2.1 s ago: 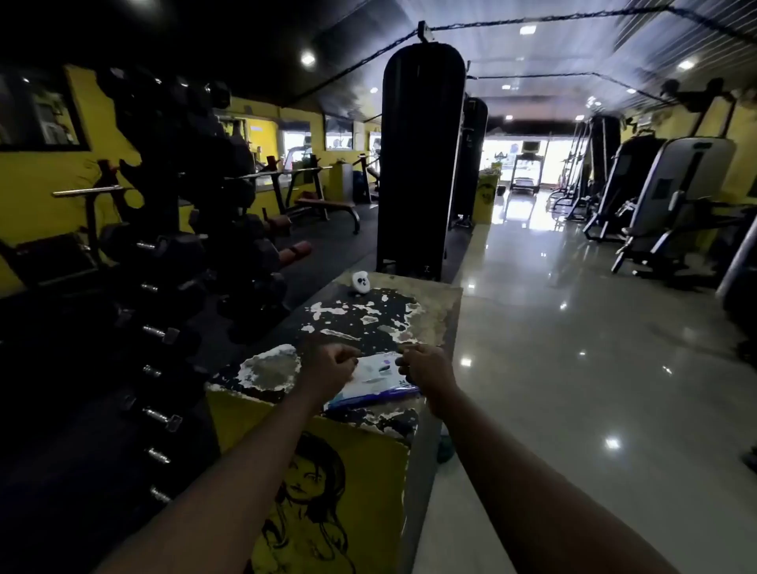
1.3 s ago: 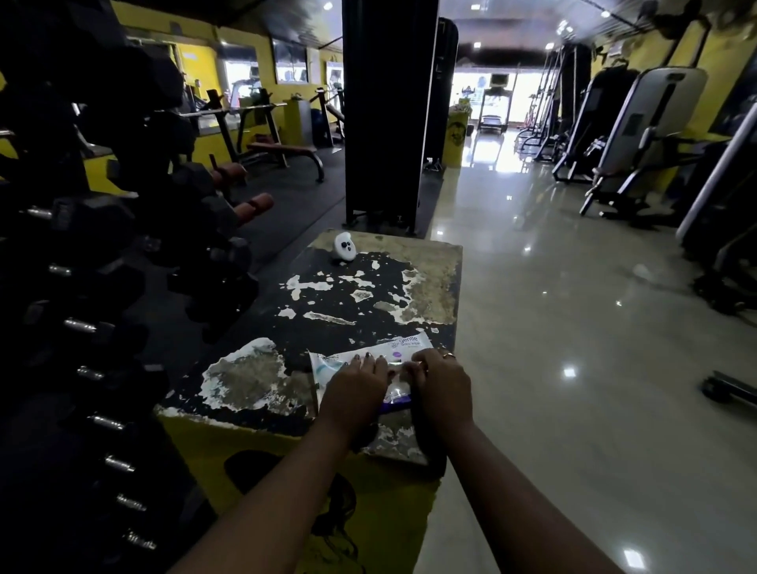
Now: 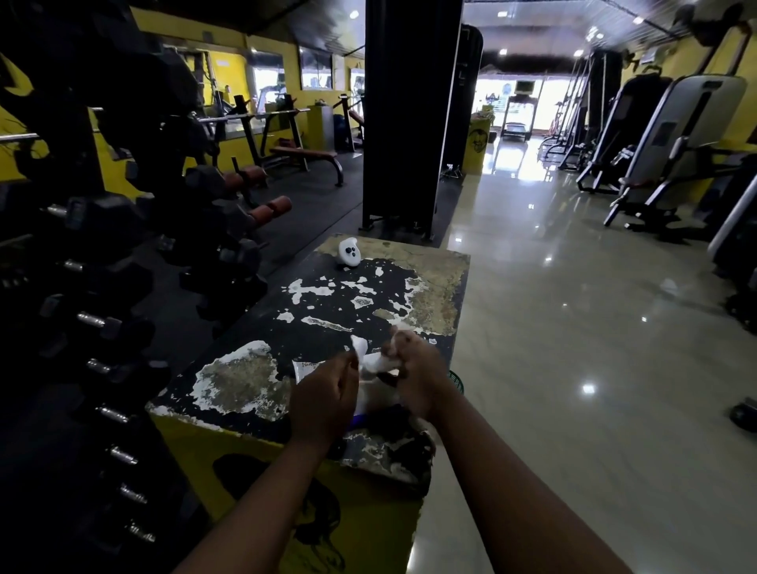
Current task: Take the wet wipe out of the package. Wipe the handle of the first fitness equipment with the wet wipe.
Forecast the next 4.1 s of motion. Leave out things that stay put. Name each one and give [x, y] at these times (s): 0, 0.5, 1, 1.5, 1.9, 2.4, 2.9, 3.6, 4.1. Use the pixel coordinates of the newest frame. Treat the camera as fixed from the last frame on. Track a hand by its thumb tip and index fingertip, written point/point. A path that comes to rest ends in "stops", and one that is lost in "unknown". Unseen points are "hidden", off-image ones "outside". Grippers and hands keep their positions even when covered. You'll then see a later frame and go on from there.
white wet wipe: [378, 362] [426, 371] [456, 367] [711, 504] outside hidden hidden hidden hidden
left hand: [351, 364]/[354, 367] [398, 408]/[390, 377] [442, 378]/[446, 362] [679, 511]/[700, 524] outside unknown
right hand: [394, 336]/[392, 340] [433, 348]/[434, 352] [459, 364]/[465, 357] [697, 491]/[664, 489] outside unknown

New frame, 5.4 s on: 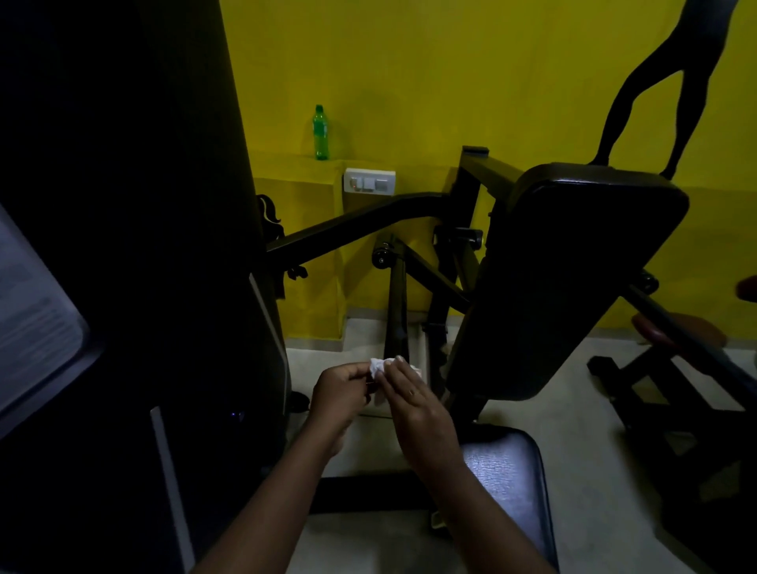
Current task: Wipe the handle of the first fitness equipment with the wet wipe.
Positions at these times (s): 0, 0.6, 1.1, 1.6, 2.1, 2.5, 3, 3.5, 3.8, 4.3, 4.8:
white wet wipe: [386, 368] [402, 382] [400, 384] [400, 398] [399, 400] [388, 366] [396, 382] [395, 389] [398, 357] [377, 341] [395, 350]
left hand: [374, 377]/[389, 365] [367, 373]/[379, 367] [387, 385]/[391, 368] [387, 380]/[389, 375] [386, 380]/[389, 374] [374, 382]/[387, 374] [367, 398]/[382, 381] [386, 392]/[387, 377] [401, 387]/[393, 372] [400, 393]/[393, 373] [384, 383]/[389, 379]
right hand: [390, 393]/[381, 370] [399, 418]/[387, 402] [421, 405]/[411, 372] [398, 404]/[391, 390] [396, 402]/[396, 386] [397, 379]/[385, 360] [393, 401]/[384, 389] [412, 399]/[399, 388] [412, 366]/[393, 353] [386, 364]/[378, 353] [381, 363]/[375, 360]

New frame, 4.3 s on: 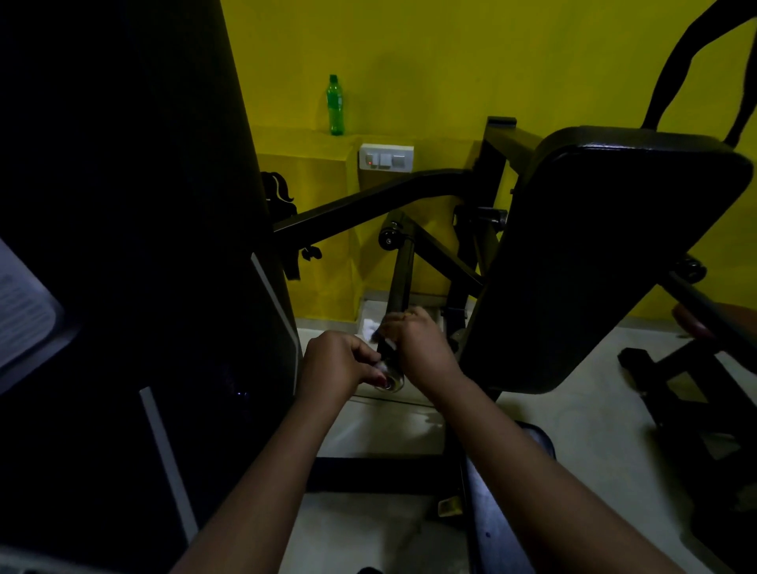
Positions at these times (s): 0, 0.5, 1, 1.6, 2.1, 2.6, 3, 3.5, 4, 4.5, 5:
white wet wipe: [373, 329] [392, 339] [413, 349] [372, 343] [389, 335] [400, 319] [383, 313] [378, 333] [380, 330] [380, 317] [414, 336]
left hand: [392, 386]/[385, 364] [375, 374]/[380, 371] [381, 372]/[384, 365] [380, 375]/[387, 366] [382, 382]/[378, 363] [382, 377]/[385, 339] [381, 383]/[384, 344] [379, 371]/[383, 356] [377, 376]/[387, 355] [384, 380]/[390, 347] [382, 384]/[386, 343]
right hand: [382, 354]/[373, 341] [375, 352]/[368, 349] [407, 369]/[404, 356] [383, 356]/[369, 351] [385, 340]/[377, 342] [409, 340]/[402, 321] [394, 318]/[386, 304] [378, 325]/[375, 329] [383, 325]/[373, 325] [399, 343]/[387, 320] [400, 349]/[392, 343]

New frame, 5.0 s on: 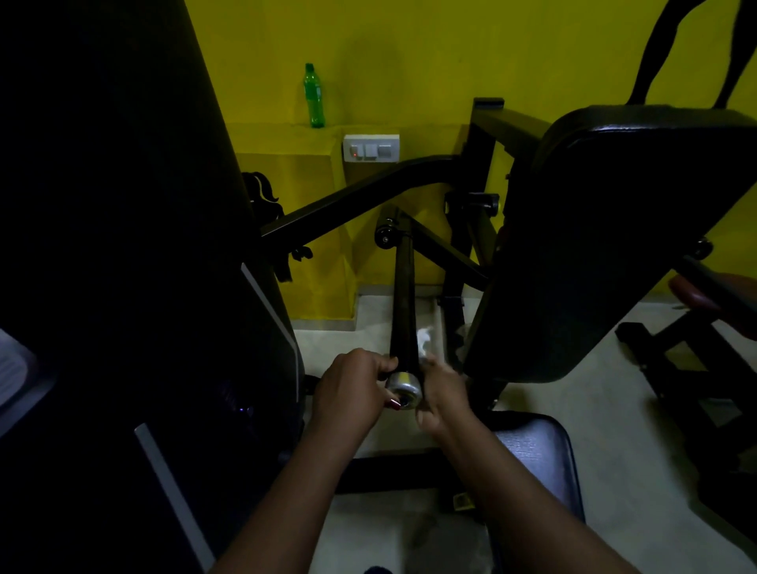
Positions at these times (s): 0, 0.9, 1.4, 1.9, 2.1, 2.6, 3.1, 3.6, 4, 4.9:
white wet wipe: [425, 342] [408, 383] [423, 373] [418, 397] [421, 378] [387, 326] [402, 330] [402, 310] [393, 317] [401, 307]
left hand: [398, 399]/[398, 355] [399, 398]/[395, 352] [393, 381]/[397, 357] [392, 375]/[393, 357] [388, 376]/[396, 361] [411, 370]/[408, 366] [422, 368]/[403, 348] [426, 350]/[396, 335] [413, 335]/[388, 307] [407, 329]/[404, 343]
right hand: [411, 357]/[403, 352] [430, 397]/[419, 373] [431, 391]/[423, 377] [415, 400]/[407, 396] [419, 396]/[420, 382] [408, 333]/[399, 322] [410, 325]/[402, 319] [411, 303]/[408, 299] [413, 317]/[394, 310] [415, 317]/[407, 306]

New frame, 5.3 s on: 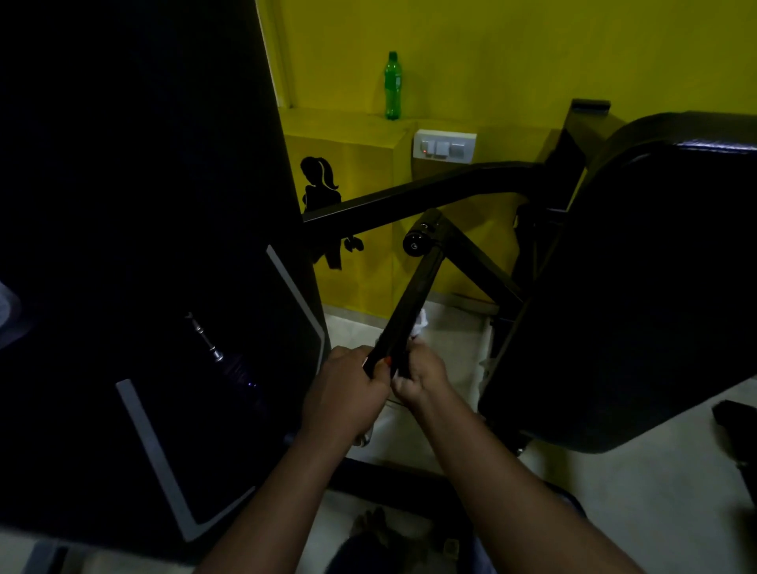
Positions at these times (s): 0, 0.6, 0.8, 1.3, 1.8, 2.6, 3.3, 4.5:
white wet wipe: [420, 322] [420, 328] [416, 306] [396, 309] [379, 327] [403, 298] [420, 330] [431, 298]
left hand: [383, 355]/[385, 346] [389, 353]/[378, 334] [391, 353]/[382, 357] [399, 352]/[382, 363] [414, 378]/[378, 380] [408, 357]/[390, 323] [399, 324]/[407, 318] [399, 325]/[399, 307]
right hand: [394, 339]/[384, 335] [411, 339]/[411, 334] [423, 312]/[419, 305] [402, 308]/[396, 305] [379, 320]/[369, 328] [411, 307]/[402, 297] [416, 337]/[414, 326] [430, 297]/[430, 298]

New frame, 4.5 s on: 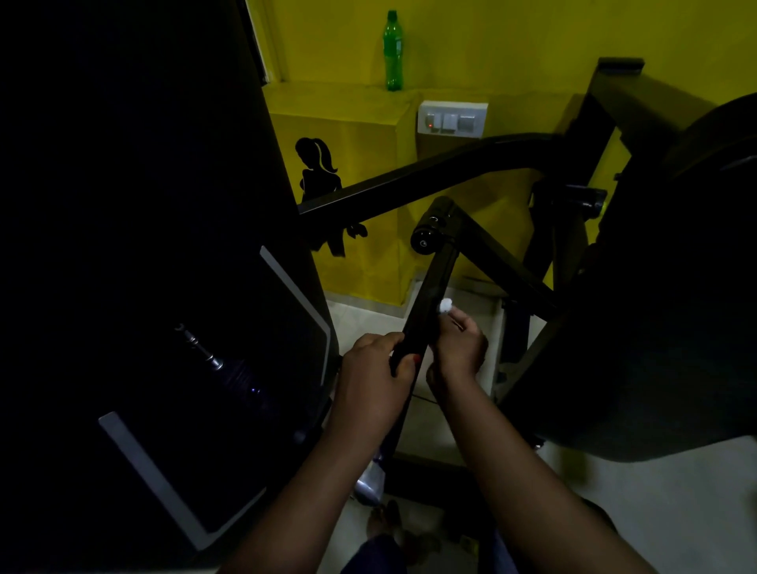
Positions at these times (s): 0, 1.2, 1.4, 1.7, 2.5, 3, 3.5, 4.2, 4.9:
white wet wipe: [445, 307] [402, 317] [405, 310] [401, 321] [432, 293] [442, 309] [408, 301] [443, 257] [416, 277]
left hand: [410, 349]/[409, 326] [415, 340]/[405, 356] [418, 342]/[407, 358] [420, 341]/[405, 354] [417, 325]/[419, 322] [423, 325]/[420, 296] [426, 329]/[423, 293] [426, 326]/[421, 290] [430, 322]/[424, 288]
right hand: [443, 306]/[443, 307] [413, 309]/[401, 312] [410, 303]/[403, 306] [419, 308]/[403, 309] [436, 313]/[429, 289] [431, 311]/[421, 307] [414, 311]/[402, 304] [455, 264]/[449, 250] [430, 279]/[422, 271]

